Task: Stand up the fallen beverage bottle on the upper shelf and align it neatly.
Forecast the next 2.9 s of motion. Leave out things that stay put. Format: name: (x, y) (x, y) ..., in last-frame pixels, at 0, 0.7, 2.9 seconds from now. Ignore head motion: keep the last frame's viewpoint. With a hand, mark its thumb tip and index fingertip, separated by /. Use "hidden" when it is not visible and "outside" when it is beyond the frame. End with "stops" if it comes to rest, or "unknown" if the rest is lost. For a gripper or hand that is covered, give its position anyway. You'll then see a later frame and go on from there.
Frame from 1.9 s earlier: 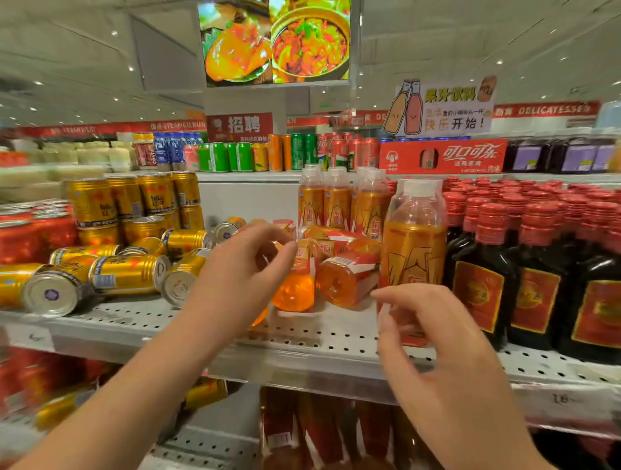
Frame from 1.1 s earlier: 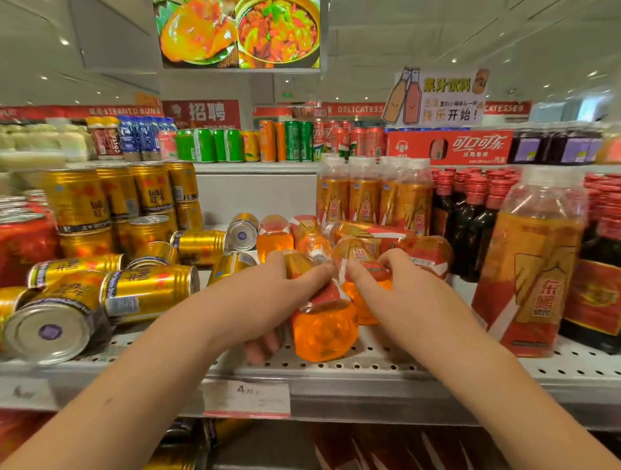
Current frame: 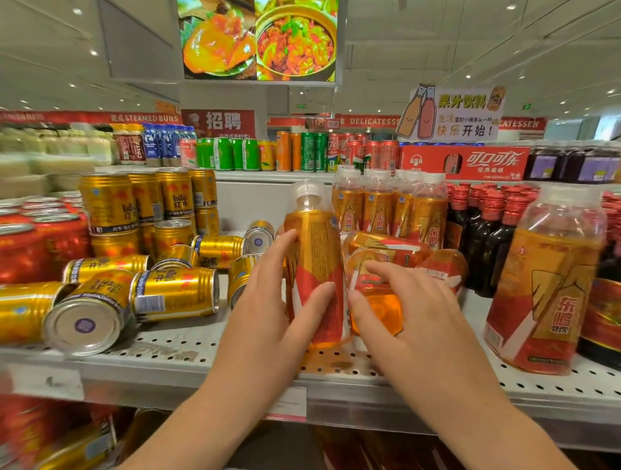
orange energy drink bottle: (315, 266) (302, 273) (427, 263)
orange energy drink bottle: (374, 291) (374, 291) (329, 275)
left hand: (332, 285)/(295, 226) (342, 326)/(292, 251) (345, 241)/(366, 222)
right hand: (355, 294)/(362, 259) (362, 307)/(361, 259) (293, 288)/(330, 241)

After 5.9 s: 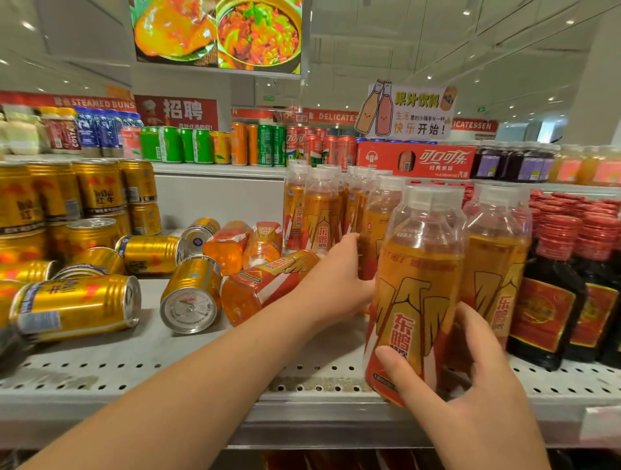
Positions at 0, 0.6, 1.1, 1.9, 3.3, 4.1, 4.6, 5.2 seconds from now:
orange energy drink bottle: (492, 271) (492, 271) (492, 271) (492, 271) (492, 271) (423, 264) (428, 259) (433, 258)
orange energy drink bottle: (415, 296) (343, 262) (346, 257) (348, 236) stops
orange energy drink bottle: (269, 285) (279, 264) (271, 263) (275, 267) (351, 275) (363, 267) (370, 262) (375, 257)
left hand: (396, 281)/(379, 239) (305, 278)/(290, 261) (302, 275)/(292, 261) (274, 258)/(260, 235) (346, 299)/(326, 241) (375, 285)/(376, 242) (375, 273)/(360, 235) (279, 270)/(262, 247)
right hand: (375, 376)/(426, 288) (308, 298)/(363, 249) (322, 295)/(356, 282) (350, 303)/(360, 278) (500, 323)/(498, 302) (406, 304)/(451, 256) (411, 299)/(442, 250) (362, 331)/(352, 323)

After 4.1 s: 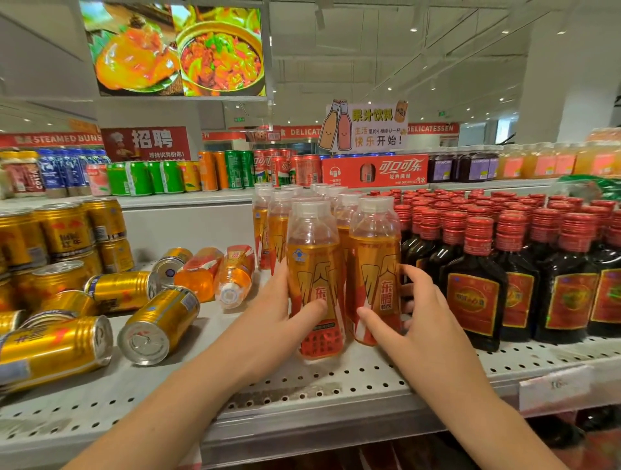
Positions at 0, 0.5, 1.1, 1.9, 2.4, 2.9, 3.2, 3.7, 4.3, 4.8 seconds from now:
orange energy drink bottle: (315, 281) (325, 276) (333, 269) stops
orange energy drink bottle: (235, 275) (235, 275) (238, 267) (233, 263) (274, 260) (281, 254) stops
left hand: (327, 296)/(326, 257) (325, 286)/(315, 251) (249, 291)/(232, 271) (213, 216)/(227, 205) (284, 219)/(274, 188) (298, 260)/(277, 250) (295, 272)/(281, 252) (286, 280)/(271, 251) (287, 284)/(272, 256) (229, 266)/(206, 263)
right hand: (360, 309)/(397, 262) (360, 305)/(383, 258) (320, 340)/(311, 333) (271, 336)/(265, 312) (264, 332)/(289, 278) (256, 367)/(248, 344) (251, 385)/(245, 360) (255, 371)/(249, 357) (259, 375)/(269, 358) (256, 453)/(254, 352)

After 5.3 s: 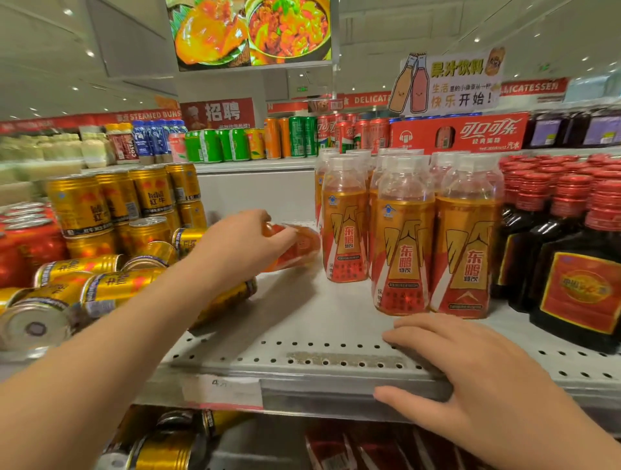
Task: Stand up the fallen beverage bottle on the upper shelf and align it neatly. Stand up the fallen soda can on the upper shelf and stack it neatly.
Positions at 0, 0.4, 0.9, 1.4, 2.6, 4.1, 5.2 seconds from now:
orange energy drink bottle: (288, 247) (296, 259) (276, 210) (309, 246) (343, 237) (345, 232) (345, 232)
left hand: (294, 224)/(272, 220) (302, 238)/(281, 229) (269, 176)/(260, 191) (268, 212)/(288, 236) (342, 282)/(338, 240) (317, 311)/(312, 279) (178, 255)/(193, 249)
right hand: (370, 390)/(376, 347) (414, 390)/(399, 338) (401, 396)/(394, 335) (398, 392)/(397, 340) (392, 390)/(393, 340) (414, 319)/(392, 318) (248, 266)/(257, 231)

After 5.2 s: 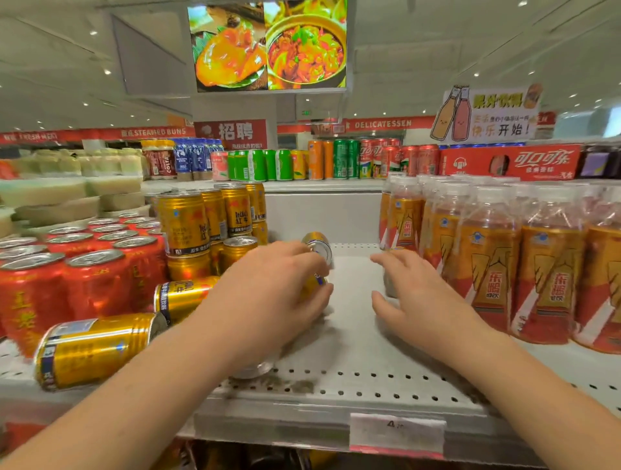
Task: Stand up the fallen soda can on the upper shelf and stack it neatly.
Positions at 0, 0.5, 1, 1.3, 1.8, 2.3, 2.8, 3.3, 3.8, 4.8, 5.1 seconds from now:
gold Red Bull can: (392, 281) (389, 263) (378, 272) (393, 283) (373, 294) (382, 298) (385, 298) (380, 300) (380, 300) (379, 301) (378, 290)
gold Red Bull can: (310, 284) (310, 284) (310, 284) (310, 284) (304, 293) (314, 292) (323, 262) (333, 273) (339, 244) (383, 232) (381, 227)
gold Red Bull can: (254, 357) (254, 357) (254, 357) (254, 357) (254, 357) (254, 357) (254, 357) (254, 357) (254, 357) (295, 309) (300, 317)
left hand: (338, 281)/(335, 275) (298, 276)/(297, 275) (300, 273)/(299, 276) (302, 276)/(300, 275) (313, 295)/(303, 271) (331, 312)/(321, 264) (327, 288)/(340, 233) (343, 291)/(343, 231) (331, 261)/(312, 209) (319, 319)/(316, 279) (315, 323)/(320, 282)
right hand: (372, 292)/(372, 255) (360, 268)/(383, 258) (360, 272)/(379, 251) (369, 280)/(396, 264) (352, 302)/(374, 251) (368, 310)/(386, 255) (371, 312)/(389, 262) (348, 301)/(362, 230) (335, 275)/(347, 229) (370, 292)/(397, 237) (366, 279)/(379, 247)

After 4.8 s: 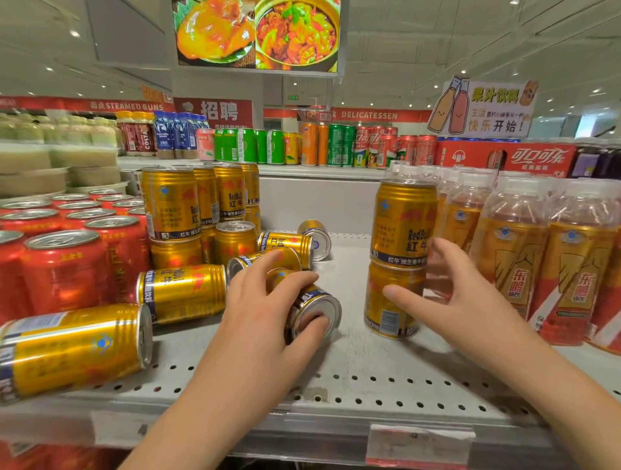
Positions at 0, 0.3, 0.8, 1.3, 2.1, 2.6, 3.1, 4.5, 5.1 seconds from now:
gold Red Bull can: (394, 298) (389, 285) (386, 264) (386, 264) (386, 264) (386, 264) (386, 264) (386, 264) hidden
gold Red Bull can: (404, 222) (398, 216) (397, 205) stops
gold Red Bull can: (304, 305) (310, 314) (302, 324) (319, 316) (392, 305) stops
gold Red Bull can: (74, 350) (74, 350) (74, 350) (74, 350) (74, 350) (83, 350) (114, 339) (277, 270) (400, 228)
gold Red Bull can: (182, 294) (182, 294) (182, 294) (182, 294) (182, 294) (191, 291) (217, 284) (398, 317) (489, 326)
left hand: (330, 316)/(327, 271) (326, 321)/(332, 275) (321, 286)/(328, 287) (358, 295)/(318, 307) (379, 335)/(342, 260) (54, 410)/(83, 307) (82, 391)/(90, 306) (294, 290)/(274, 249) (430, 256)/(399, 215)
right hand: (389, 288)/(416, 229) (380, 273)/(392, 238) (395, 286)/(415, 235) (424, 347)/(413, 346) (461, 380)/(423, 358) (171, 320)/(175, 258) (164, 323)/(173, 253) (401, 364)/(417, 274) (518, 360)/(519, 290)

